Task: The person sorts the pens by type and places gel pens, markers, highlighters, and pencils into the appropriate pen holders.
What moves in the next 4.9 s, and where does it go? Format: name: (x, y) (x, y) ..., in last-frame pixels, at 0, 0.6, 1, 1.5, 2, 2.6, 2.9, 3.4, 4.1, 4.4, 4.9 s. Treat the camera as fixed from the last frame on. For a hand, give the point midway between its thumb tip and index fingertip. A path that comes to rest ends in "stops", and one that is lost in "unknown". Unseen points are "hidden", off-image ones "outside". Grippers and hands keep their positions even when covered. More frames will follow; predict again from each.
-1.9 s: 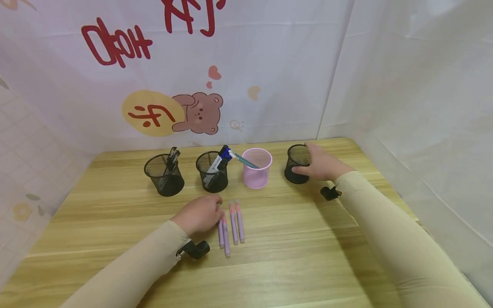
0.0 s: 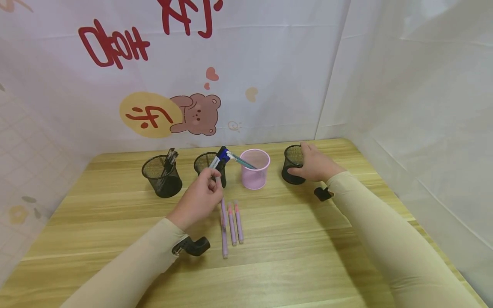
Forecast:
purple highlighter pen: (223, 204) (232, 182) (235, 174) (236, 166) (245, 159) (259, 151) (267, 148) (275, 148) (288, 155) (294, 161) (294, 161)
left hand: (221, 183) (225, 166) (224, 160) (223, 156) (232, 151) (250, 145) (259, 142) (269, 141) (282, 145) (286, 147) (273, 171)

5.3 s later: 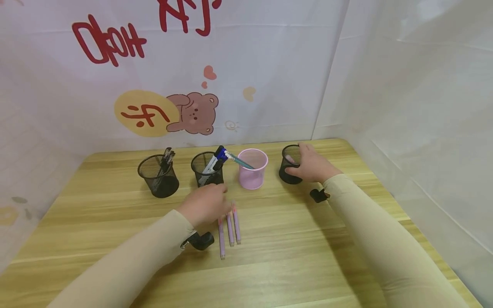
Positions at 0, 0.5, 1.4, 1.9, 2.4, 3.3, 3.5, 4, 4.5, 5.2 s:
purple highlighter pen: (221, 237) (218, 244) (210, 255) (208, 251) (211, 235) (225, 210) (227, 200) (231, 190) (239, 179) (244, 163)
left hand: (230, 198) (221, 216) (216, 230) (215, 226) (219, 211) (227, 184) (228, 179) (226, 171) (227, 162) (230, 152)

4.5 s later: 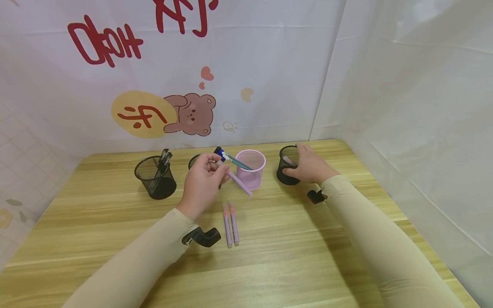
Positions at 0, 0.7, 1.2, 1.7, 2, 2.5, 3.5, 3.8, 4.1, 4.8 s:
purple highlighter pen: (236, 180) (242, 164) (247, 155) (254, 152) (264, 152) (273, 152) (283, 158) (288, 159) (290, 161) hidden
left hand: (225, 163) (227, 153) (230, 147) (241, 146) (250, 145) (260, 146) (272, 149) (275, 151) (275, 152) (256, 170)

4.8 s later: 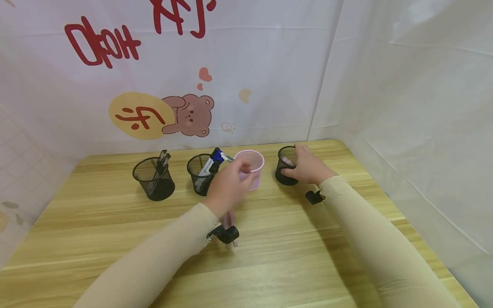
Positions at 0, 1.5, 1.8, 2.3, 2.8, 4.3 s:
purple highlighter pen: (226, 222) (222, 227) (218, 229) (216, 226) (217, 219) (241, 190)
left hand: (255, 171) (224, 211) (222, 212) (221, 210) (226, 201) (239, 167)

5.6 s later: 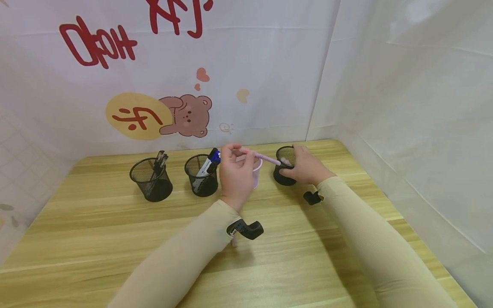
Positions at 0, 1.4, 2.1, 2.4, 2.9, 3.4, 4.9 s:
purple highlighter pen: (261, 157) (278, 160) (286, 161) (286, 161) hidden hidden hidden
purple highlighter pen: (233, 242) (233, 242) (233, 242) (233, 242) (233, 242) (233, 242) (230, 220)
left hand: (248, 149) (269, 154) (273, 157) (274, 158) (269, 175) (239, 212) (238, 195)

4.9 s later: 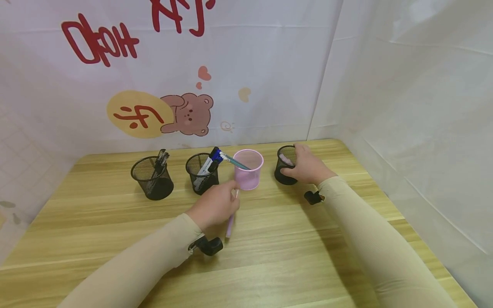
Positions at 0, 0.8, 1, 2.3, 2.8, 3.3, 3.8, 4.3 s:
purple highlighter pen: (232, 218) (244, 195) (246, 188) (264, 152) (273, 155) (277, 157) (279, 157) (282, 159)
left hand: (239, 194) (246, 173) (246, 169) (253, 143) (264, 147) (267, 150) (270, 151) (273, 152)

